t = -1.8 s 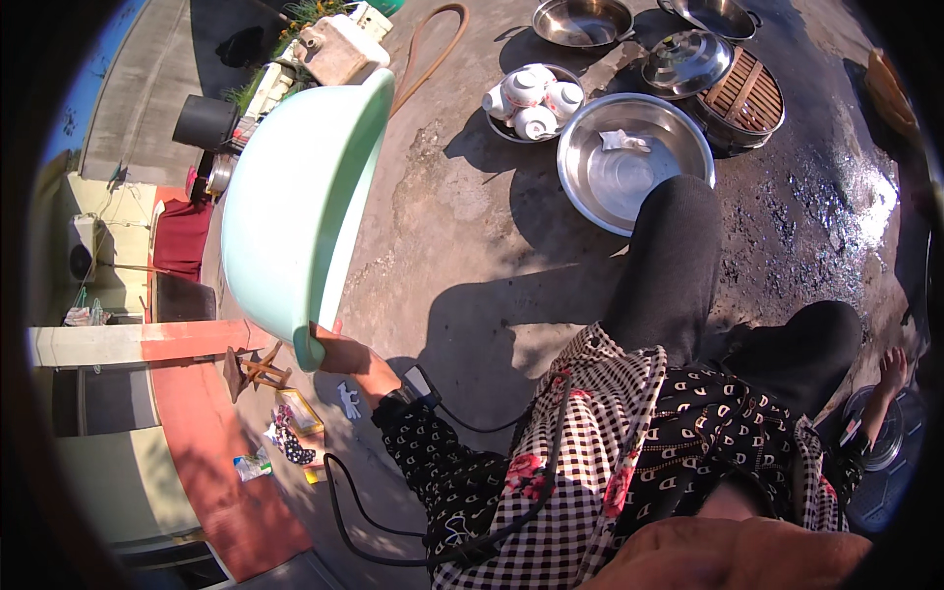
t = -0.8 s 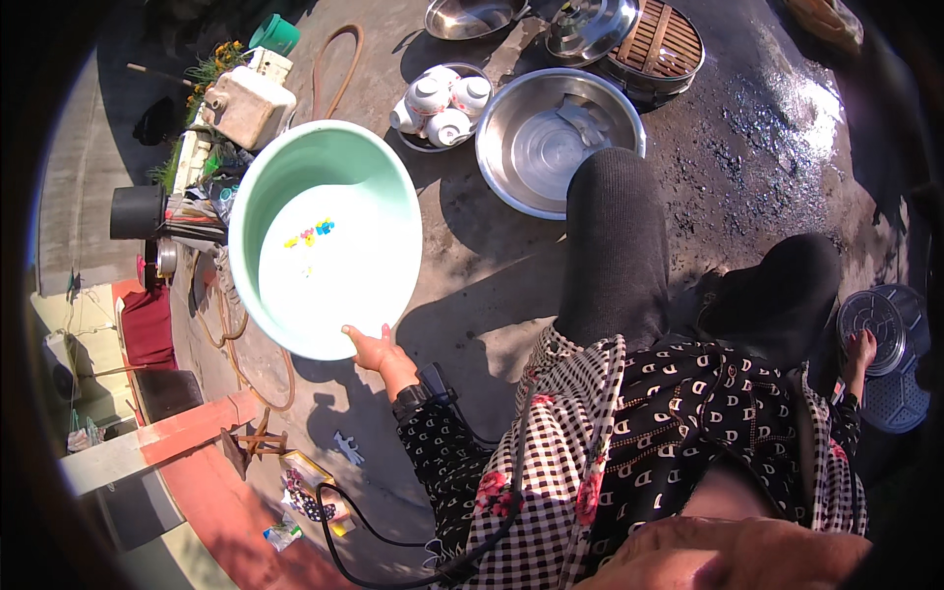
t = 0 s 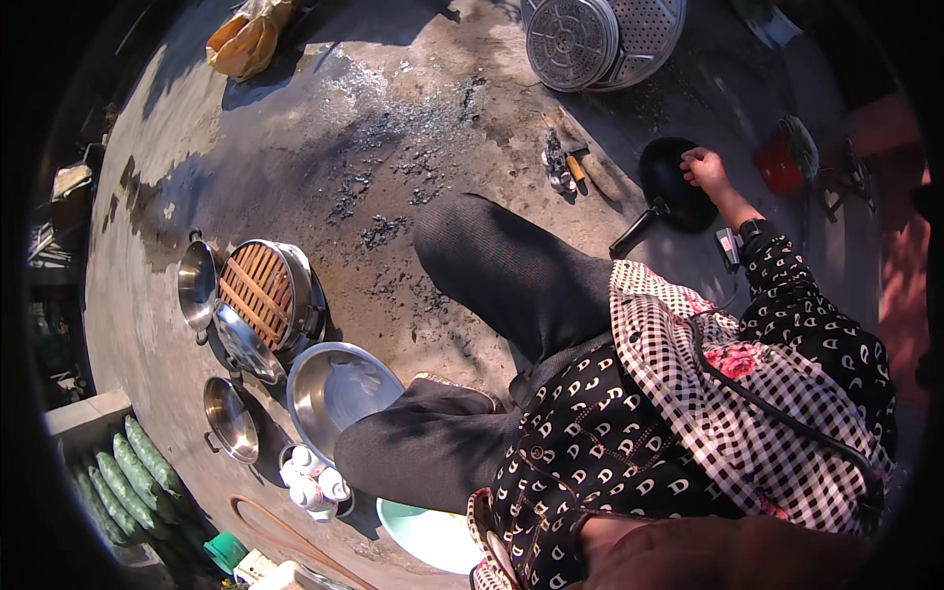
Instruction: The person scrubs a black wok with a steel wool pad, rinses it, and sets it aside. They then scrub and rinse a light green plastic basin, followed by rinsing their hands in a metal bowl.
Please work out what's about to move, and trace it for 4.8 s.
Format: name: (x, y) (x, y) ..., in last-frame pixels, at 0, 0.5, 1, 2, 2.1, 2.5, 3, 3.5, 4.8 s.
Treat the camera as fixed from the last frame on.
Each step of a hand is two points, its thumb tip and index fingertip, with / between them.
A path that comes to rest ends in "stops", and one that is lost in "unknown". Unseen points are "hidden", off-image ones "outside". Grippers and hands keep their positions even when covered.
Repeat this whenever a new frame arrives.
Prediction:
black wok: (677, 186) (677, 186) (677, 186) (705, 196) (706, 195) (705, 190) (700, 174) (686, 172) hidden
left hand: (434, 493)/(448, 493) (402, 497)/(416, 500) (359, 504)/(372, 510) (352, 543)/(365, 546) (352, 542)/(366, 545) (354, 541)/(367, 544) (355, 561)/(367, 563) (273, 570)/(275, 570) (314, 456)/(332, 431)
right hand: (686, 156)/(681, 155) (651, 209)/(650, 209) (649, 263)/(655, 268) (642, 258)/(639, 256) (637, 253)/(634, 250) (639, 249)/(630, 241) (617, 188)/(612, 185) (593, 186)/(589, 170) (366, 372)/(343, 367)

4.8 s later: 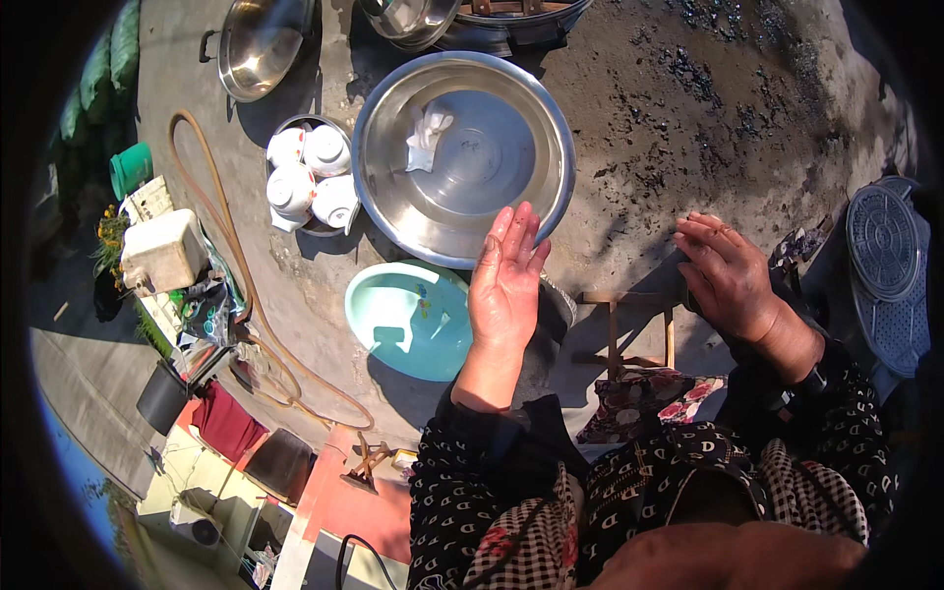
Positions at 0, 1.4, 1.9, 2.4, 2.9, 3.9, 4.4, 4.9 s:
left hand: (480, 236)/(511, 208) (420, 208)/(464, 173) (352, 247)/(407, 178) (389, 228)/(402, 221) (469, 275)/(529, 251) (492, 427)/(500, 420) (518, 457)/(525, 450) (566, 470)/(574, 464)
right hand: (692, 268)/(683, 238) (463, 219)/(462, 219) (443, 149)/(456, 156) (461, 147)/(466, 176) (454, 72)/(454, 106) (676, 121)/(676, 105) (497, 238)/(508, 225) (478, 278)/(498, 221)

